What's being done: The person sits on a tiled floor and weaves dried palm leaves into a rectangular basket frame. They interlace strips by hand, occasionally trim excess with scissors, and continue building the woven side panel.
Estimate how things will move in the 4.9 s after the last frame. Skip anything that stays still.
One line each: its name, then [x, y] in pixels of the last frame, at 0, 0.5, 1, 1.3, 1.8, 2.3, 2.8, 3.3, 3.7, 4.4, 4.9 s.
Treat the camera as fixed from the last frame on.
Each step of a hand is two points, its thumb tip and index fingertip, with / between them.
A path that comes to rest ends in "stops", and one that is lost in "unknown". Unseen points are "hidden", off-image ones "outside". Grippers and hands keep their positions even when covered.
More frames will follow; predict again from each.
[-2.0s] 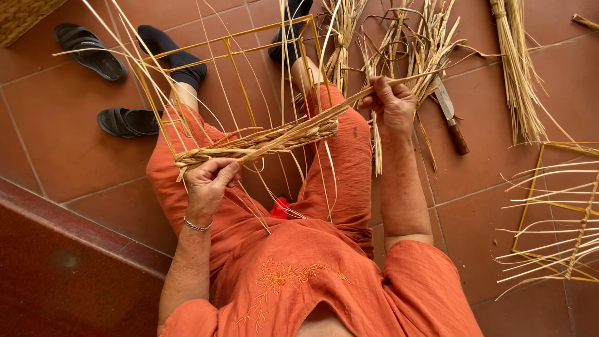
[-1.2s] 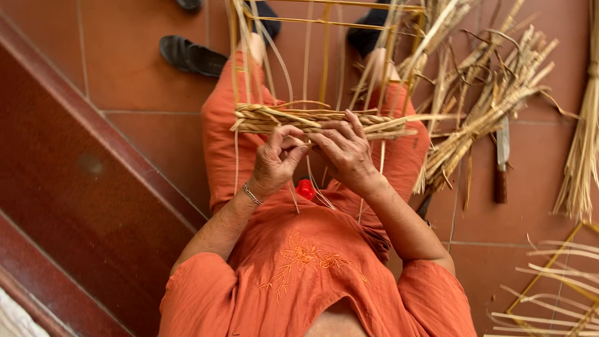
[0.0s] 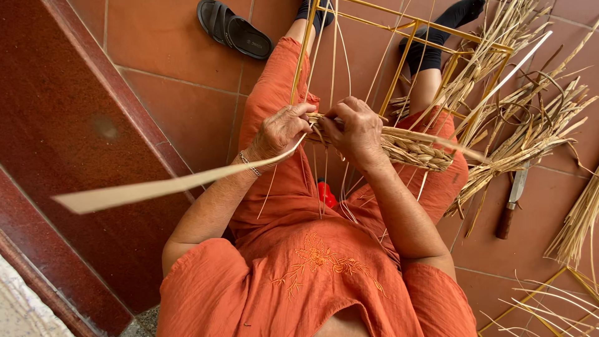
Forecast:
yellow wire basket frame with woven panel: [391, 89] [392, 87] [391, 87] [390, 88] [387, 84] [387, 91] [357, 86] [344, 77] [345, 75] [375, 84] [364, 80]
small bunch of dried palm strips: [398, 133] [404, 132] [402, 133] [405, 138] [370, 130] [373, 158] [351, 154] [336, 159] [335, 157] hidden hidden
small bunch of dried palm strips: hidden hidden hidden hidden hidden hidden hidden [492, 165] [503, 164] [464, 164] [472, 169]
left hand: [309, 126]/[303, 125] [316, 103]/[321, 77] [323, 103]/[333, 102] [327, 129]/[336, 112] [342, 115]/[338, 105] [327, 107]/[326, 96] [306, 101]/[310, 76] [293, 90]/[294, 79] [292, 89]/[293, 75] [415, 186]/[419, 162] [413, 153]/[412, 151]
right hand: [324, 118]/[332, 117] [332, 126]/[345, 124] [337, 127]/[340, 122] [344, 116]/[336, 109] [346, 117]/[348, 115] [351, 130]/[362, 134] [490, 176]/[483, 180] [455, 166]/[460, 174] [478, 167]/[479, 173] [477, 164]/[473, 163] [474, 179]/[499, 168]

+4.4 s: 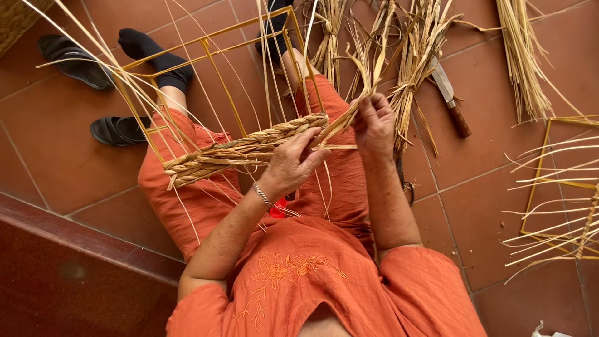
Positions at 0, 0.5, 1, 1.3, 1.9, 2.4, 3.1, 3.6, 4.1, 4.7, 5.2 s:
yellow wire basket frame with woven panel: [227, 101] [222, 103] [229, 103] [233, 102] [245, 98] [244, 97] [248, 98] [247, 97] [250, 97] stops
small bunch of dried palm strips: [354, 108] [366, 106] [304, 115] [295, 134] [285, 127] [283, 130] [295, 124] [290, 124] [282, 125] [298, 136] [304, 129]
left hand: [324, 153]/[317, 131] [309, 128]/[309, 126] [283, 130]/[280, 127] [271, 157]/[260, 150] [216, 142]/[210, 137] [219, 160]/[209, 162] [224, 141]/[206, 123] [229, 136]/[235, 132] [254, 156]/[244, 147] [240, 139]/[231, 138] [241, 134]/[241, 133]
right hand: [367, 99]/[366, 100] [376, 112]/[393, 88] [376, 112]/[381, 102] [275, 158]/[264, 145] [245, 132]/[250, 128] [230, 144]/[240, 140] [241, 157]/[248, 144] [257, 153]/[254, 147] [258, 126]/[258, 126] [260, 140]/[273, 135] [271, 152]/[270, 138]

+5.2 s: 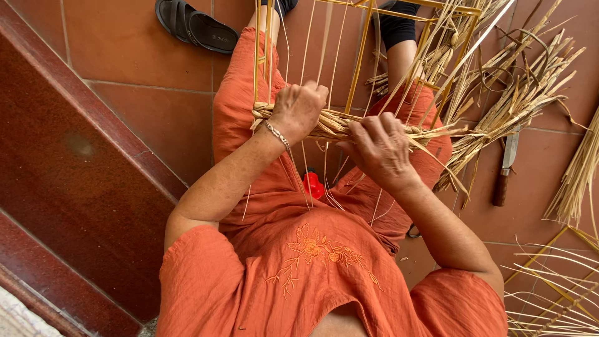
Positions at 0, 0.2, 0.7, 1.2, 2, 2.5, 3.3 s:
small bunch of dried palm strips: [384, 129] [385, 129] [385, 110] [372, 145] [364, 138] [369, 124] hidden
left hand: [312, 97]/[314, 96] [323, 101]/[326, 102] [323, 120]/[336, 109] [339, 104]/[339, 100] [329, 102]/[329, 68] [324, 119]/[340, 111] [337, 92]/[326, 76]
right hand: [346, 136]/[354, 123] [344, 131]/[348, 126] [353, 97]/[349, 99] [361, 107]/[364, 112] [354, 122]/[364, 116] [365, 129]/[365, 119] [352, 92]/[348, 81]

